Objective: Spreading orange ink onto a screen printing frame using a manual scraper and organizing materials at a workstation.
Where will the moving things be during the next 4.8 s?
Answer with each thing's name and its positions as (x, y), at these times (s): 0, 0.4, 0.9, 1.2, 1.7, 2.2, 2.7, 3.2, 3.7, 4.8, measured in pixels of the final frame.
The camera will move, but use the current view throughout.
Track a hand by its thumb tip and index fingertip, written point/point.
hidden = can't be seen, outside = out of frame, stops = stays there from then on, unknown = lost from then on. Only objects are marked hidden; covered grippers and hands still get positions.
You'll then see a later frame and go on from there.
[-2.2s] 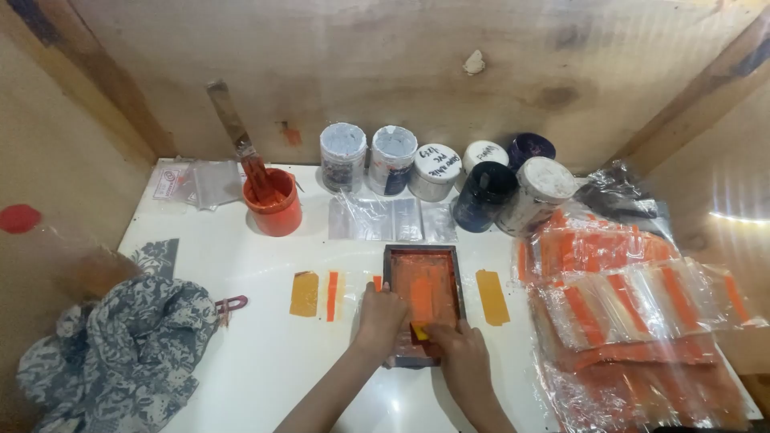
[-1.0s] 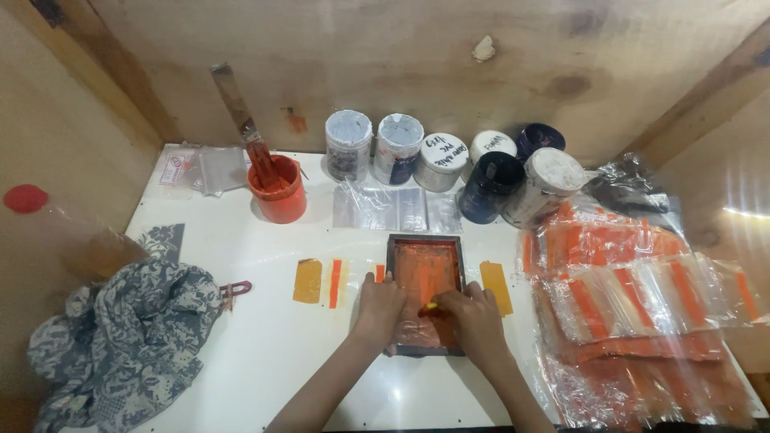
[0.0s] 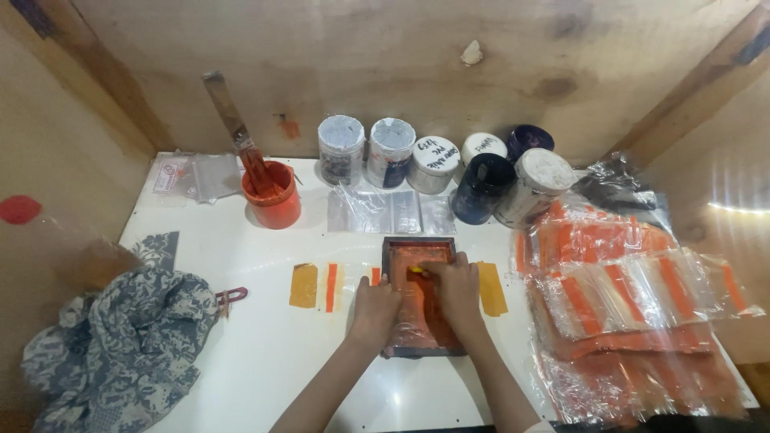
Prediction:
yellow scraper: (417, 272) (418, 317) (422, 266) (424, 298) (420, 294) (420, 312) (412, 278) (419, 320) (416, 277) (412, 292)
left hand: (391, 358)/(386, 314) (392, 349)/(388, 315) (380, 320)/(392, 314) (388, 350)/(389, 316) (386, 353)/(388, 320) (387, 355)/(389, 320) (384, 346)/(391, 315) (387, 346)/(391, 318) (380, 325)/(395, 320) (386, 357)/(392, 306)
right hand: (429, 269)/(421, 262) (422, 331)/(420, 310) (433, 271)/(423, 264) (417, 314)/(429, 293) (431, 304)/(428, 288) (426, 322)/(424, 306) (415, 286)/(411, 272) (426, 330)/(421, 310) (429, 281)/(423, 276) (415, 301)/(414, 288)

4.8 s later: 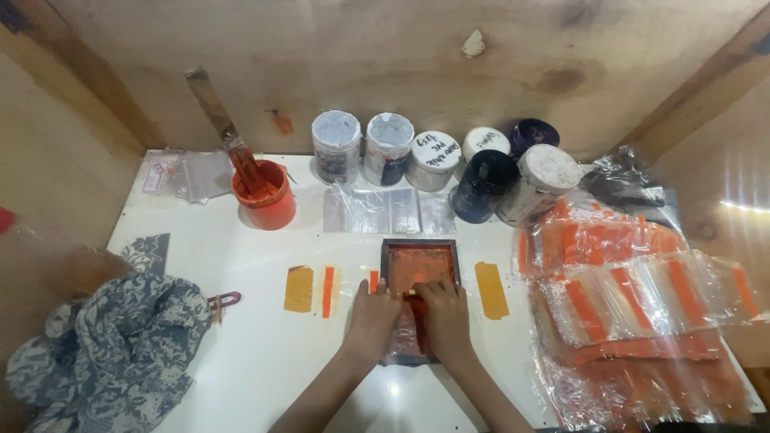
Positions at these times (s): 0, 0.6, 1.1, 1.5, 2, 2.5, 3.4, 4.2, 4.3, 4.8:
yellow scraper: (411, 295) (425, 274) (422, 315) (412, 305) (426, 265) (417, 308) (414, 291) (424, 348) (426, 345) (420, 341)
left hand: (385, 363)/(391, 309) (373, 334)/(391, 318) (386, 364)/(393, 309) (390, 343)/(393, 311) (389, 366)/(394, 314) (389, 353)/(394, 315) (372, 332)/(389, 301) (386, 328)/(377, 291) (361, 315)/(359, 295) (339, 324)/(354, 296)
right hand: (414, 304)/(414, 291) (443, 284)/(429, 271) (423, 329)/(421, 313) (412, 321)/(416, 301) (444, 267)/(431, 255) (415, 323)/(421, 302) (420, 298)/(416, 290) (432, 366)/(427, 345) (425, 368)/(425, 347) (395, 362)/(401, 344)

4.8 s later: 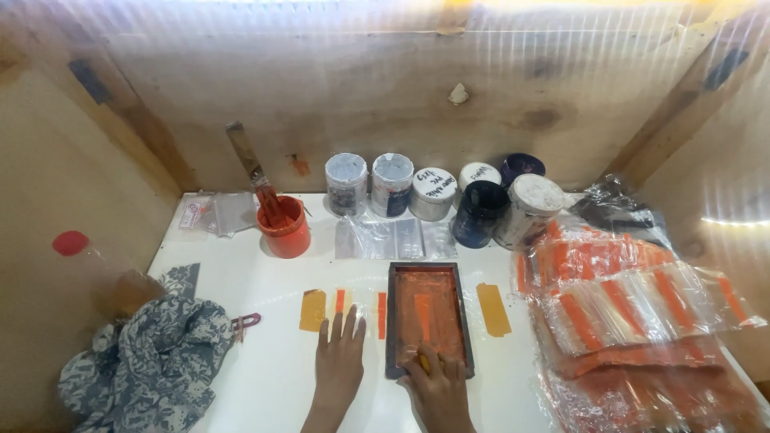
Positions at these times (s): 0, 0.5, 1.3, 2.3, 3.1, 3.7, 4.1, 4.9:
yellow scraper: (423, 360) (434, 358) (484, 346) (472, 359) stops
dark screen printing frame with orange ink: (427, 318) (431, 311) (448, 303) (468, 318) (463, 319) stops
left hand: (347, 346)/(361, 319) (351, 342)/(361, 318) (347, 343)/(360, 319) (406, 363)/(414, 330) (408, 365)/(403, 333) stops
right hand: (401, 382)/(405, 362) (410, 370)/(414, 351) (453, 361)/(456, 350) (444, 377)/(453, 361) (438, 378)/(449, 366) (438, 385)/(448, 365) (435, 384)/(446, 362) (435, 372)/(447, 360)

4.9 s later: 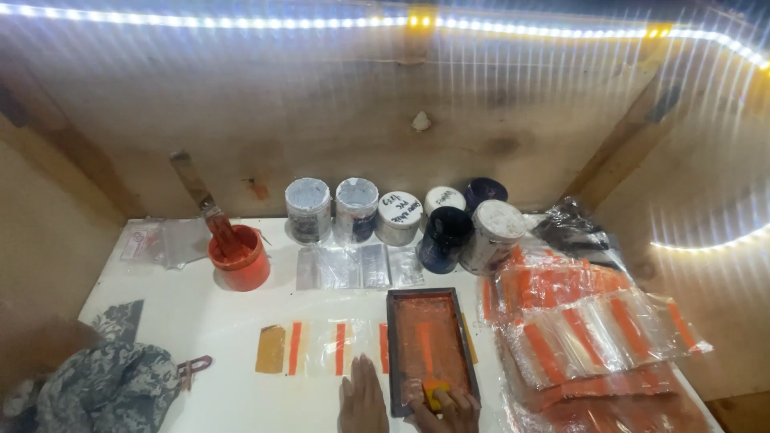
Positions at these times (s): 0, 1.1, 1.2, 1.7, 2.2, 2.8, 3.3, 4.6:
yellow scraper: (437, 393) (439, 393) (438, 392) (444, 396) (433, 377) (421, 354) (426, 322) (424, 349)
left hand: (377, 396)/(370, 363) (376, 403)/(370, 365) (376, 403)/(369, 365) (397, 389)/(391, 348) (408, 408)/(405, 342) (406, 421)/(402, 328) stops
right hand: (404, 409)/(417, 397) (418, 410)/(415, 399) (417, 409)/(416, 399) (436, 424)/(449, 393) (458, 390)/(442, 373) (441, 365)/(428, 354) (446, 334)/(433, 316) (447, 360)/(431, 350)

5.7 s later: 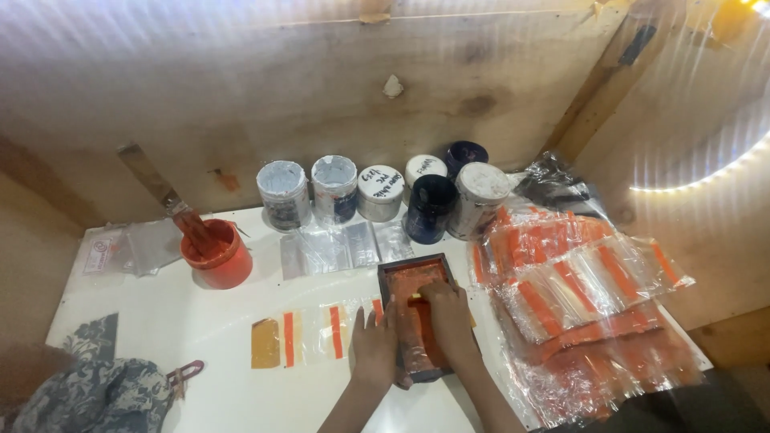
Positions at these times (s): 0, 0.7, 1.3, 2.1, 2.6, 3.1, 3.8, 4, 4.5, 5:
yellow scraper: (416, 297) (418, 305) (422, 331) (414, 323) (420, 280) (432, 325) (424, 320) (430, 344) (417, 294) (424, 329)
right hand: (422, 303)/(416, 299) (436, 308)/(422, 304) (431, 336)/(425, 333) (423, 332)/(415, 325) (421, 282)/(418, 275) (444, 340)/(432, 323) (434, 333)/(425, 317) (440, 355)/(434, 345) (422, 298)/(421, 295) (433, 339)/(431, 321)

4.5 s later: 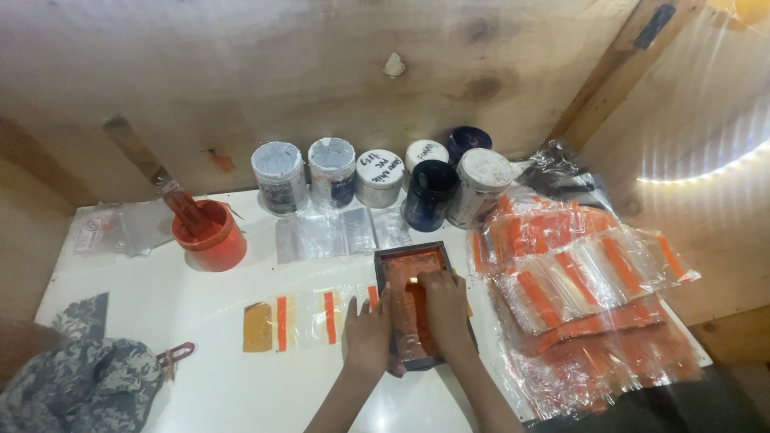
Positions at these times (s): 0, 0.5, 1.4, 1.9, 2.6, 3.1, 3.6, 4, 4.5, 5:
yellow scraper: (413, 283) (419, 318) (418, 266) (410, 322) (422, 311) (428, 277) (427, 324) (421, 329) (425, 313) (414, 306)
left hand: (404, 376)/(389, 289) (405, 375)/(391, 289) (406, 377)/(391, 288) (405, 377)/(391, 290) (404, 370)/(398, 329) (398, 362)/(397, 334) (403, 372)/(400, 342) (399, 348)/(404, 358) (398, 360)/(399, 356) (401, 363)/(397, 357)
right hand: (418, 287)/(417, 284) (427, 328)/(426, 310) (431, 271)/(422, 263) (429, 335)/(417, 320) (429, 325)/(423, 310) (430, 277)/(428, 273) (446, 336)/(441, 315) (431, 339)/(429, 333) (435, 312)/(434, 304) (426, 316)/(416, 301)

